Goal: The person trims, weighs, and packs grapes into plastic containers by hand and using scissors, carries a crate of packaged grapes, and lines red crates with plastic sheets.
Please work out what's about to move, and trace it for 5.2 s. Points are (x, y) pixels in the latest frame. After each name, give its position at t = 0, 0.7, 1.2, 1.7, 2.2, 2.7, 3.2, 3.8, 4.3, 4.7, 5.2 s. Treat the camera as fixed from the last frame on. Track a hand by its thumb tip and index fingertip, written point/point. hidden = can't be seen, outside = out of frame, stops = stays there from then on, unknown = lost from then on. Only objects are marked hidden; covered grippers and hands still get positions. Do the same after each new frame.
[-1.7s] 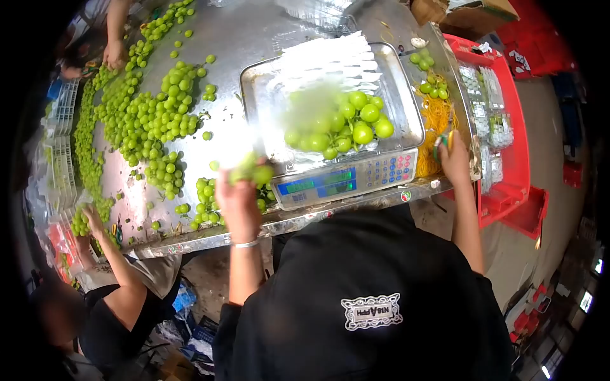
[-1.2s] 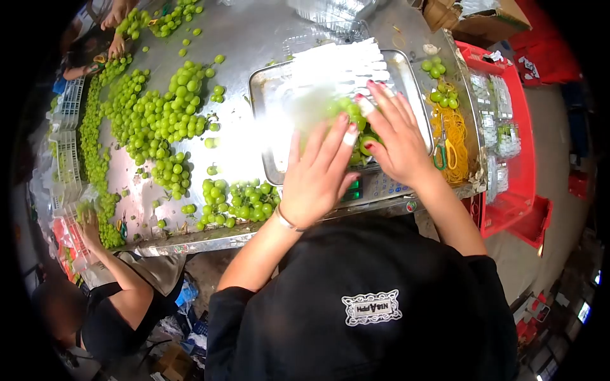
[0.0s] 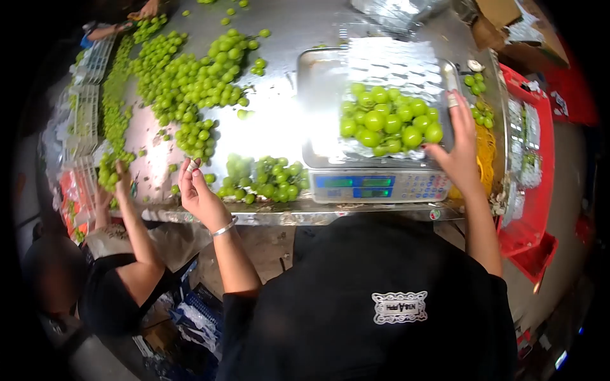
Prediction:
clear clamshell box of grapes: (391, 116) (385, 104) (385, 104) (385, 104) (387, 107) (383, 112) (373, 119) (384, 163) (377, 161) (446, 136) (520, 204)
left hand: (197, 170)/(200, 162) (212, 190)/(210, 185) (191, 203)/(188, 197) (217, 170)/(209, 162) (344, 85)/(358, 73) (337, 148)/(328, 116) (322, 149)/(322, 137) (373, 83)/(367, 74) (344, 97)/(333, 109) (451, 173)/(442, 133) (469, 208)/(467, 192)
right hand: (426, 145)/(448, 95) (431, 138)/(443, 97) (439, 135)/(446, 113) (462, 139)/(464, 120) (463, 37)/(451, 32) (457, 114)/(453, 94) (439, 155)/(437, 163) (493, 131)/(493, 132) (454, 140)/(460, 148) (503, 190)/(496, 170) (530, 220)/(532, 218)

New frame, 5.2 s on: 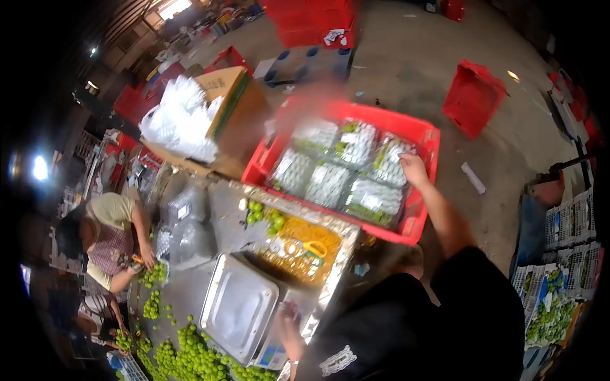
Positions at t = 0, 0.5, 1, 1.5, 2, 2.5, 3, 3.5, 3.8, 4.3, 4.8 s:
clear clamshell box of grapes: (393, 160) (323, 36) (323, 36) (323, 36) (323, 36) (323, 36) (323, 36) (323, 36) (323, 36) (323, 36) hidden
red plastic crate: (343, 170) (360, 158) (368, 124) (361, 68) (315, 41) (304, 37) (306, 55) stops
left hand: (287, 317)/(285, 305) (403, 184)/(405, 184) (303, 143)/(299, 163) (317, 66)/(329, 75) (275, 44)/(284, 49) (260, 29)/(266, 33) (270, 50)/(275, 53) (289, 32)/(288, 35) (301, 23)/(298, 26) (360, 33)/(359, 36) (421, 75)/(420, 77)
right hand: (401, 162)/(400, 154) (422, 167)/(425, 169) (409, 82)/(412, 84) (372, 44)/(375, 45) (334, 23)/(336, 25) (339, 28)/(339, 28) (336, 43)/(336, 44) (335, 41)/(335, 43) (393, 53)/(394, 55) (440, 65)/(444, 69) (508, 89)/(510, 95)

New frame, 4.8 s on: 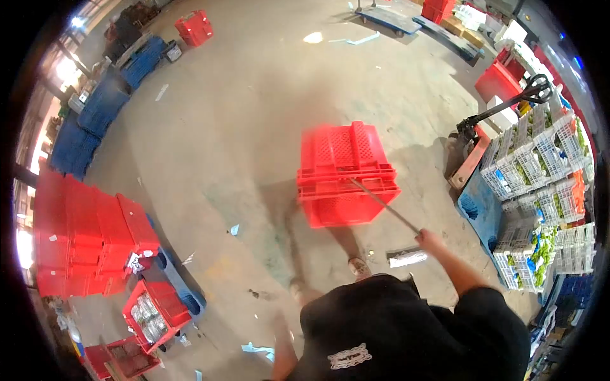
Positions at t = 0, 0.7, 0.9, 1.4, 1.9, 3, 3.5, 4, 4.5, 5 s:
red plastic crate: (348, 195) (343, 210) (335, 223) (331, 368) outside outside stops
long metal rod: (386, 207) (424, 211) (433, 197) (417, 240) (400, 374) outside outside outside stops
left hand: (285, 302)/(286, 304) (350, 212)/(344, 216) (342, 244)/(336, 245) outside outside unknown
right hand: (418, 237)/(422, 237) (467, 247)/(469, 251) (473, 224)/(475, 225) (460, 247)/(462, 246) (436, 355)/(440, 351) outside outside outside unknown

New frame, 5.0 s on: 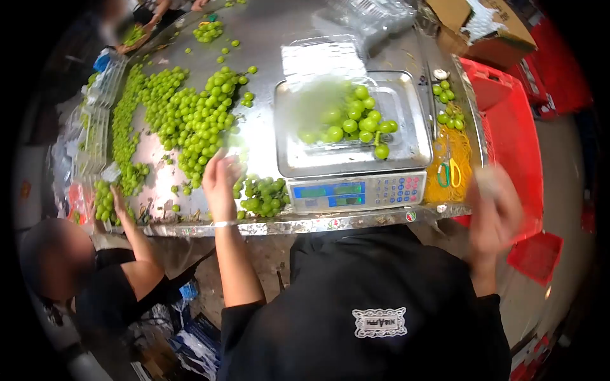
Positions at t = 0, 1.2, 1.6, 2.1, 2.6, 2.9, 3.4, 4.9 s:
clear clamshell box of grapes: (335, 110) (334, 106) (333, 109) (337, 112) (337, 112) (337, 112) (337, 112) (349, 118)
left hand: (223, 160)/(225, 150) (273, 166)/(274, 158) (227, 180)/(226, 172) (227, 181)/(221, 175) (243, 146)/(237, 143) (305, 111)/(300, 105) (222, 137)/(244, 125) (312, 149)/(307, 140)
right hand: (479, 192)/(476, 178) (378, 113)/(372, 91) (374, 107)/(368, 82) (397, 126)/(394, 106) (442, 157)/(437, 146) (431, 156)/(428, 144) (435, 150)/(429, 141) (405, 134)/(404, 141)

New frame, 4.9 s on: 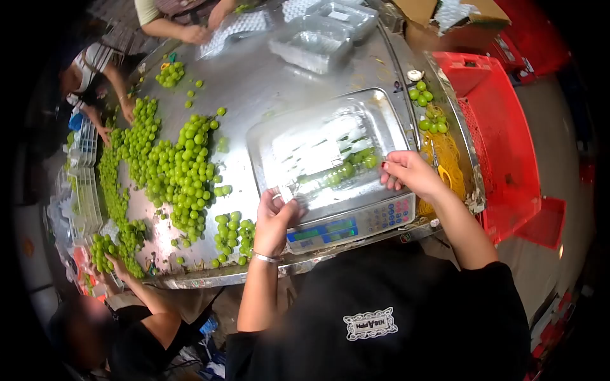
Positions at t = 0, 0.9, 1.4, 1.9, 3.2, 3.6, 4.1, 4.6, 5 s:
clear clamshell box of grapes: (326, 154) (365, 198) (351, 201) (433, 148) (353, 154) (343, 165) (328, 170) stops
left hand: (294, 201)/(288, 192) (352, 169)/(348, 153) (295, 213)/(297, 212) (351, 119)/(368, 114) (323, 168)/(323, 171) (317, 194)/(318, 192) (315, 204)/(318, 189) (299, 298)/(279, 276) (312, 314)/(307, 293)
right hand: (386, 166)/(386, 173) (421, 151)/(421, 147) (411, 197)/(409, 194) (474, 171)/(456, 158) (426, 184)/(427, 147) (443, 227)/(434, 200) (431, 273)/(431, 251) (358, 327)/(350, 317) (362, 362)/(352, 352)

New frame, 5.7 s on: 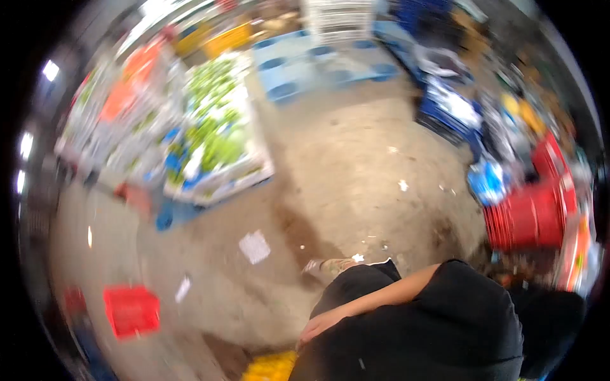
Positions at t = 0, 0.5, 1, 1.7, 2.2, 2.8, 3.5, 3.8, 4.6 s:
blue and white plastic sheets: hidden hidden hidden hidden hidden (491, 172) (498, 159) (493, 150) (503, 151)
left hand: (285, 353)/(282, 350) (273, 263)/(271, 263) (374, 172)/(370, 175) (464, 128)/(461, 127) (488, 137)/(483, 136) (497, 152)/(494, 153) (500, 157)/(493, 155) (496, 147)/(490, 142) (501, 144)/(502, 148)
right hand: (306, 343)/(302, 351) (382, 268)/(369, 267) (491, 189)/(486, 185) (472, 229)/(466, 233) (500, 212)/(497, 216) (491, 172)/(491, 175) (500, 160)/(500, 161) (494, 177)/(494, 179) (515, 182)/(512, 183)

